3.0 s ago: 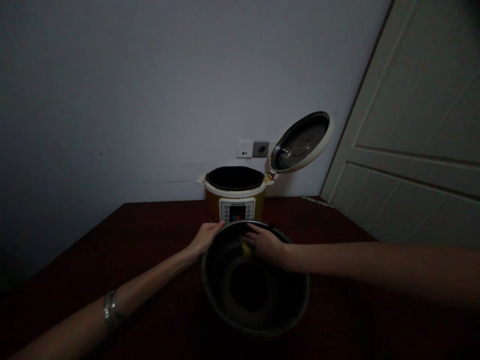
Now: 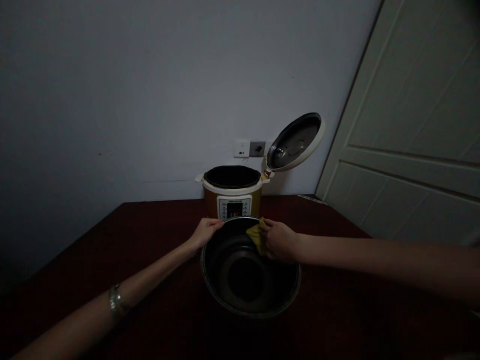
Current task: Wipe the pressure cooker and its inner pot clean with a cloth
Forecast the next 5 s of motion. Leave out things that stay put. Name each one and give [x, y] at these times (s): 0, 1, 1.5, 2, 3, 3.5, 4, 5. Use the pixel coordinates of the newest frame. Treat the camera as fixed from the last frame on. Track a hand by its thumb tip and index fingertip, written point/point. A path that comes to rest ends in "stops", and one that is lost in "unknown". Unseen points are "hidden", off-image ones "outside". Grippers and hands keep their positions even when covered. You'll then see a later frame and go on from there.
gold inner pot with dark interior: [251, 269] [250, 271] [249, 270] [250, 272] [254, 276] [250, 272] [240, 264] [244, 262]
yellow and black cloth: [257, 237] [206, 236] [202, 255] [197, 280] [300, 277] [315, 284] [329, 256] [245, 274]
left hand: [227, 224]/[227, 229] [209, 211]/[223, 223] [229, 226]/[229, 225] unknown
right hand: [265, 256]/[269, 253] [217, 248]/[207, 240] [260, 281]/[263, 278] [200, 289]/[198, 260] [321, 299]/[288, 272] [330, 293]/[314, 275] [366, 248]/[344, 245] [254, 295]/[220, 272]

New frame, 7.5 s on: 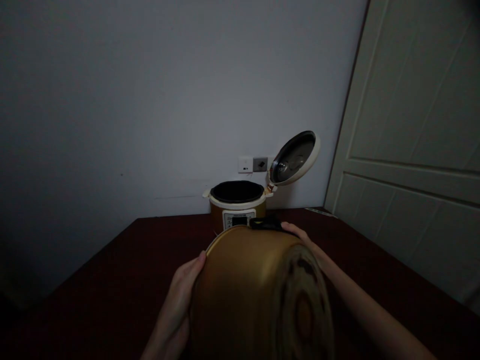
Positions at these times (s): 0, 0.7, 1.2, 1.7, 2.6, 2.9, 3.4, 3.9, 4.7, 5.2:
gold inner pot with dark interior: [257, 295] [262, 289] [250, 283] [250, 282] [221, 260] [219, 256] [243, 291] [248, 276] [228, 249] [245, 276]
yellow and black cloth: hidden [304, 231] [306, 265] [309, 317] [221, 282] [218, 272] [235, 244] [234, 253] [233, 265] [238, 218]
left hand: [210, 253]/[219, 260] [213, 270]/[220, 256] [203, 261]/[210, 244] [205, 268]/[213, 251] [184, 250]/[191, 248] [186, 251]/[191, 253] [209, 264]/[211, 258] [190, 258]/[197, 248] [184, 257]/[191, 247] [206, 266]/[206, 259]

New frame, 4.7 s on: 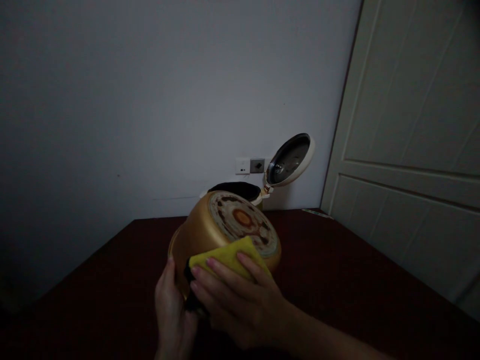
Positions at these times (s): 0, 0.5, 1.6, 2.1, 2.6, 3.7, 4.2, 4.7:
gold inner pot with dark interior: [223, 250] [240, 277] [229, 264] [230, 260] [252, 297] [245, 271] [220, 266] [226, 273]
yellow and black cloth: [227, 266] [233, 219] [273, 281] [214, 259] [241, 224] [218, 278] [245, 267] [253, 247]
left hand: [180, 259]/[187, 248] [201, 267]/[201, 260] [192, 274]/[198, 257] [190, 265]/[193, 259] [203, 273]/[203, 267] [190, 270]/[193, 257] [178, 272]/[183, 253] [186, 273]/[192, 258]
right hand: [212, 313]/[194, 288] [227, 221]/[222, 222] [259, 310]/[274, 278] [199, 304]/[189, 273] [246, 223]/[235, 223] [207, 346]/[185, 275] [244, 311]/[225, 253] [249, 266]/[237, 229]

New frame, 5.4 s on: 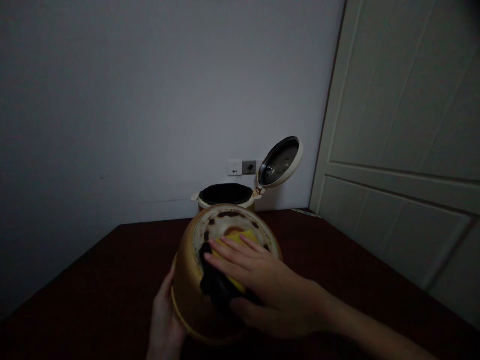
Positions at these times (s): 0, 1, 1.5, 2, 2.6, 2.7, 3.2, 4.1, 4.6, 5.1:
gold inner pot with dark interior: [223, 272] [212, 272] [221, 269] [210, 270] [216, 270] [216, 272] [232, 281] [236, 280] [236, 278] [239, 282]
yellow and black cloth: [231, 268] [249, 249] [253, 221] [285, 219] [287, 233] [285, 238] [284, 252] [292, 259] [284, 221] [256, 247]
left hand: [183, 273]/[189, 255] [172, 277]/[176, 261] [171, 272]/[174, 254] [182, 251]/[183, 227] [235, 296]/[233, 295] [236, 307]/[235, 304] [241, 342]/[247, 327] [243, 343]/[253, 325] [258, 358]/[252, 313] [217, 236]/[214, 235]
right hand: [232, 312]/[207, 258] [251, 263]/[235, 231] [257, 222]/[249, 202] [294, 208]/[290, 210] [291, 217]/[285, 217] [287, 221]/[281, 221] [280, 237]/[273, 238] [295, 243]/[288, 245] [284, 223]/[285, 218] [255, 274]/[261, 267]

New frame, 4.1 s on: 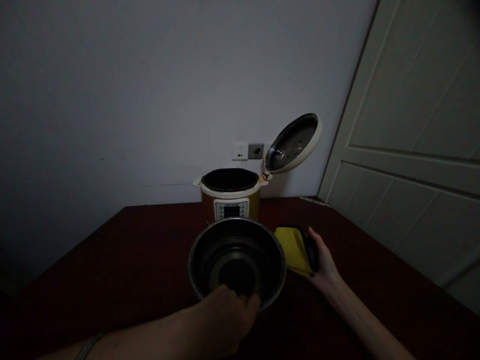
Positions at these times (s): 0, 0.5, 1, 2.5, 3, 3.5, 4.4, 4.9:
yellow and black cloth: [297, 250] [292, 211] [259, 236] hidden [206, 283] [224, 302] [201, 243] [218, 230]
left hand: [242, 330]/[252, 313] [256, 350]/[252, 302] [218, 222]/[215, 221] [216, 226]/[220, 229] [216, 225]/[218, 227] [216, 226]/[218, 226] [195, 227]/[204, 228] [211, 230]/[212, 222]
right hand: [301, 233]/[294, 235] [292, 213]/[294, 208] [256, 264]/[264, 257] unknown

